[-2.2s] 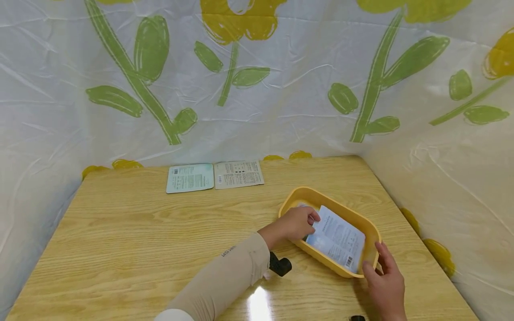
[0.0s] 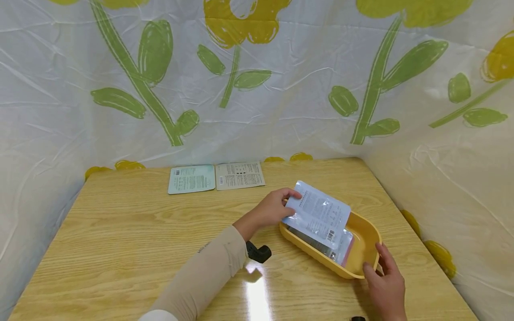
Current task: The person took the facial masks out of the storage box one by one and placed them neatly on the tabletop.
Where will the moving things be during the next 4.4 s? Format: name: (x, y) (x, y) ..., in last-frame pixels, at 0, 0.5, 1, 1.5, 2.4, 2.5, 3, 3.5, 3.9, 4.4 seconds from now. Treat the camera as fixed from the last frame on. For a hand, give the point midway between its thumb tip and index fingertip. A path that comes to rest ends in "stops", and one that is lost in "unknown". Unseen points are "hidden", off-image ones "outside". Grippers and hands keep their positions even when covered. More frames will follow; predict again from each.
pale blue facial mask packet: (317, 214) (308, 207) (292, 197) (280, 191) (253, 189) (251, 190) (245, 195) (244, 201) stops
left hand: (307, 206) (297, 201) (282, 194) (270, 190) (246, 190) (244, 191) (240, 196) (238, 200) stops

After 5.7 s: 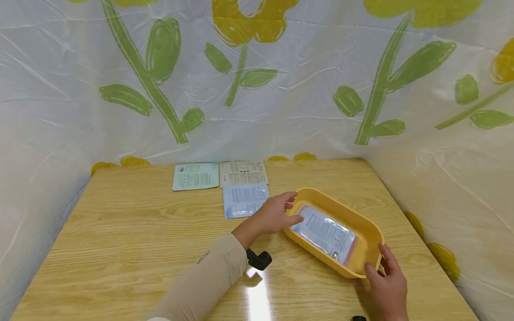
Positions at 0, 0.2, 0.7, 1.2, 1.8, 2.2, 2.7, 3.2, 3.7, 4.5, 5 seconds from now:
pale blue facial mask packet: (323, 233) (323, 233) (323, 233) (326, 233) (329, 237) (333, 239) (338, 241) (340, 240) (334, 237) (329, 227) (315, 213)
left hand: (309, 205) (317, 210) (320, 220) (317, 232) (320, 227) (321, 233) (327, 229) (327, 229) (328, 227) (324, 218) (309, 206)

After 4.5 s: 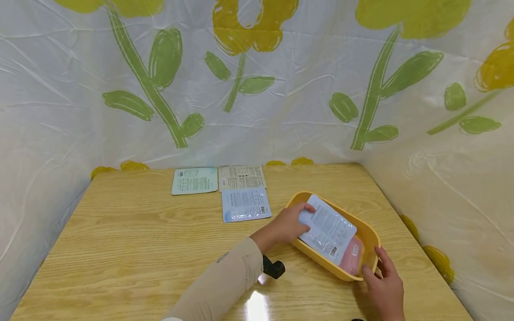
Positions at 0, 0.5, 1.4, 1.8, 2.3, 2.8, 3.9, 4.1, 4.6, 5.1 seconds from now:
pale blue facial mask packet: (326, 229) (312, 216) (271, 199) (254, 198) (227, 201) (209, 204) (195, 210) stops
left hand: (321, 220) (306, 208) (266, 195) (250, 196) (223, 200) (205, 203) (189, 210) (190, 210) (189, 200) (236, 187)

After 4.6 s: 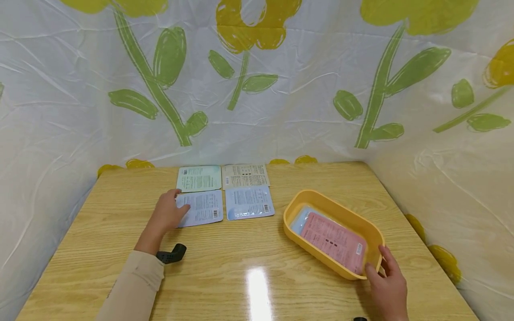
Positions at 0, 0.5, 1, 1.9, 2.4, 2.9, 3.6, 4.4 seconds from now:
left hand: (192, 198) (240, 185) (296, 198) (326, 217) (326, 222) (325, 225) (333, 224) (335, 226)

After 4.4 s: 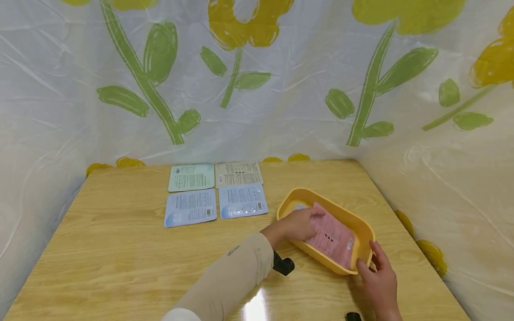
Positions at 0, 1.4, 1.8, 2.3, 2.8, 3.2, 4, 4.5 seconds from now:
pink facial mask packet: (328, 235) (300, 214) (277, 211) (247, 211) (225, 216) (208, 224) (187, 241) (183, 242)
left hand: (328, 223) (291, 205) (269, 201) (238, 205) (216, 211) (199, 219) (179, 235) (178, 239)

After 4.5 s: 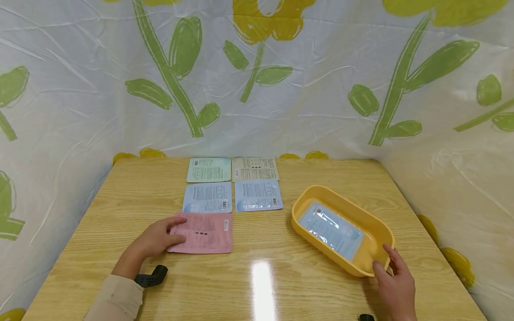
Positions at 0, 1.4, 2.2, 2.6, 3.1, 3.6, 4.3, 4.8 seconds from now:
left hand: (195, 230) (203, 223) (279, 204) (302, 205) (326, 215) (338, 221) (329, 232) (326, 232)

